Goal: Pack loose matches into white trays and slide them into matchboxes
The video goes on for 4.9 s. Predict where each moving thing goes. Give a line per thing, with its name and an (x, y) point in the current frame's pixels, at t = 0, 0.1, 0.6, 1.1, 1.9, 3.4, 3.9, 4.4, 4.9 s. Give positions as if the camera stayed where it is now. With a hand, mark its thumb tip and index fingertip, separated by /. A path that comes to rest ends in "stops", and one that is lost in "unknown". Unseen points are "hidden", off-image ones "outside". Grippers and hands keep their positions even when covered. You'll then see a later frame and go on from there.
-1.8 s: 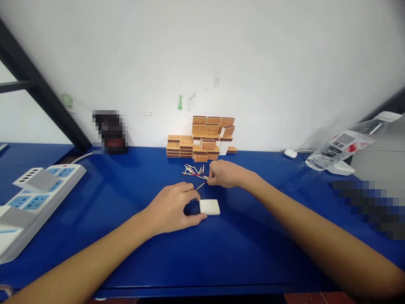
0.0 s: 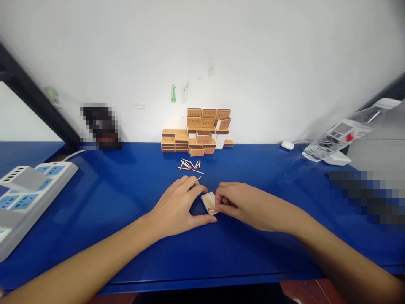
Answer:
left hand: (217, 221)/(207, 197) (214, 217)/(209, 197) (211, 214)/(210, 196) (207, 214)/(212, 198) (215, 216)/(207, 200) (210, 210)/(207, 203) (210, 210)/(206, 201) (208, 210)/(207, 203) (208, 218)/(202, 205)
right hand: (215, 205)/(222, 211) (213, 206)/(221, 212) (217, 207)/(221, 213) (218, 199)/(219, 206) (220, 197)/(217, 201) (227, 202)/(221, 207) (216, 198)/(222, 204) (215, 207)/(224, 213) (212, 185)/(212, 188)

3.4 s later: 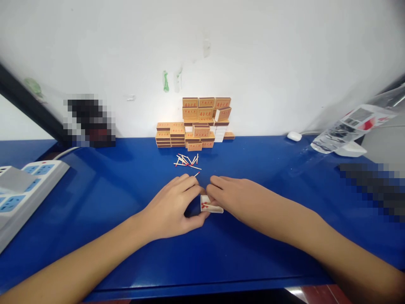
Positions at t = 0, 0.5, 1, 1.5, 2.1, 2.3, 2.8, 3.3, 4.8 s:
white matchbox tray: (211, 203) (209, 203) (206, 204) (208, 206) (207, 215) (206, 212) (207, 212) (209, 210) (203, 198)
bunch of red-tipped matches: (208, 203) (207, 204) (204, 204) (206, 210) (209, 219) hidden hidden hidden hidden
red-tipped match: (197, 175) (197, 175) (197, 175) (197, 175) (205, 191) (206, 209) (206, 215) hidden hidden
left hand: (206, 211)/(203, 203) (207, 210)/(202, 201) (204, 210)/(203, 202) (204, 219)/(197, 205) (211, 234)/(189, 224) (212, 227)/(188, 226) (212, 231)/(194, 214) (206, 225)/(198, 209) (197, 205)/(193, 198)
right hand: (225, 201)/(219, 206) (213, 197)/(219, 204) (211, 207)/(221, 214) (209, 183)/(208, 186) (207, 190)/(213, 200) (210, 203)/(216, 213) (217, 197)/(213, 200) (213, 199)/(214, 204) (198, 168)/(201, 170)

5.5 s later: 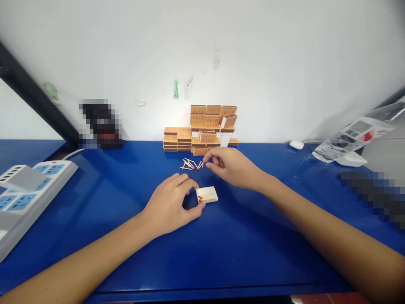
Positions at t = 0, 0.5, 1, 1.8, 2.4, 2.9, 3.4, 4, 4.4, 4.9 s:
bunch of red-tipped matches: (201, 164) (199, 169) (207, 189) (206, 195) hidden hidden hidden hidden hidden hidden
bunch of red-tipped matches: (190, 164) (190, 164) (190, 164) (190, 164) (190, 164) (189, 165) (206, 171) (208, 172) (209, 183) (206, 194)
right hand: (209, 164)/(206, 164) (207, 166)/(206, 168) (212, 187)/(215, 190) (213, 192)/(214, 196) (205, 177)/(209, 180) (199, 164)/(187, 168) (207, 173)/(205, 173) (215, 169)/(215, 172) (216, 183)/(217, 186) (213, 192)/(212, 195)

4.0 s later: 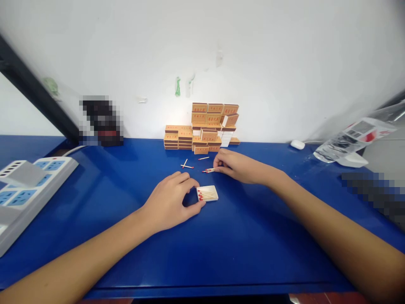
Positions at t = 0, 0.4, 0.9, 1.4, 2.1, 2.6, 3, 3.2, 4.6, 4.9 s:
bunch of red-tipped matches: (209, 171) (210, 181) (207, 192) hidden hidden hidden hidden hidden hidden hidden
pair of red-tipped matches: hidden (208, 169) (208, 169) (208, 169) (208, 169) (208, 170) (209, 180) (207, 192) hidden hidden
red-tipped match: (187, 165) (187, 165) (187, 165) (187, 165) (187, 165) (187, 165) (187, 165) (187, 165) (198, 172) (200, 189)
left hand: (203, 200)/(199, 193) (202, 199)/(198, 191) (202, 199)/(197, 192) (202, 198)/(200, 190) (203, 199)/(198, 193) (202, 200)/(200, 192) (202, 199)/(198, 191) (203, 198)/(198, 191) (207, 206)/(187, 200) (207, 203)/(188, 202)
right hand: (215, 168)/(215, 170) (217, 181)/(218, 184) (214, 191)/(212, 193) (220, 180)/(222, 180) (213, 191)/(215, 196) (215, 171)/(214, 172) (217, 177)/(219, 181) (213, 187)/(215, 190) (202, 177)/(207, 182) (203, 188)/(209, 196)

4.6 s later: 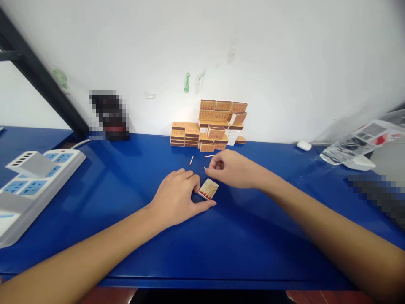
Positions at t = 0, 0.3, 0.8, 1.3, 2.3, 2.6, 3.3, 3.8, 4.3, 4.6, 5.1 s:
white matchbox tray: (208, 189) (208, 189) (210, 188) (212, 189) (206, 184) (208, 184) (211, 181) (213, 185) (216, 188) (221, 186) (230, 187)
orange matchbox sleeve: (240, 139) (240, 139) (240, 139) (240, 139) (240, 139) (240, 139) (240, 139) (240, 139) (240, 139) (242, 139) (227, 158)
red-tipped match: (206, 169) (208, 185) hidden hidden hidden hidden hidden hidden hidden hidden hidden
red-tipped match: (191, 160) (191, 160) (191, 160) (191, 160) (207, 182) hidden hidden hidden hidden hidden hidden
left hand: (214, 203)/(194, 195) (214, 199)/(196, 198) (207, 195)/(197, 190) (208, 195)/(202, 189) (203, 191)/(199, 186) (203, 191)/(201, 184) (204, 189)/(204, 181) (208, 192)/(207, 184) (211, 195)/(209, 186) (218, 193)/(215, 181) (222, 167)/(220, 151)
right hand: (209, 173)/(215, 179) (210, 184)/(216, 192) (213, 178)/(212, 179) (213, 190)/(217, 191) (212, 178)/(213, 183) (212, 157)/(210, 156) (220, 171)/(218, 175) (220, 186)/(217, 187) (241, 146)/(240, 144) (243, 138)/(249, 143) (235, 161)/(238, 168)

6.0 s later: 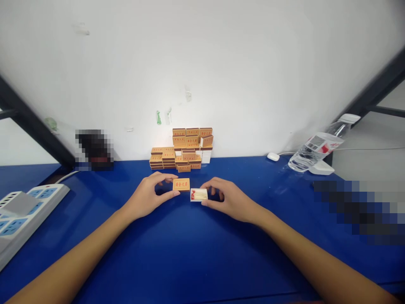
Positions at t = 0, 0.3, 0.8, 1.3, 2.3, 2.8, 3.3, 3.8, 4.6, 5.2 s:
white matchbox tray: (199, 195) (201, 189) (202, 187) (202, 186) hidden hidden hidden hidden hidden hidden
orange matchbox sleeve: (182, 184) (185, 188) (185, 188) (188, 187) (152, 154) (156, 155) stops
left hand: (179, 191)/(178, 177) (182, 195)/(183, 181) (182, 196)/(182, 181) (183, 195)/(184, 180) (150, 156)/(147, 150) (155, 160)/(150, 151) (184, 200)/(167, 205) stops
right hand: (203, 202)/(200, 193) (205, 195)/(200, 184) (205, 193)/(201, 182) (205, 192)/(201, 181) (206, 192)/(200, 185) (206, 193)/(202, 196) (209, 193)/(215, 197) (214, 187)/(219, 193) (205, 138)/(205, 136) (207, 197)/(216, 201)

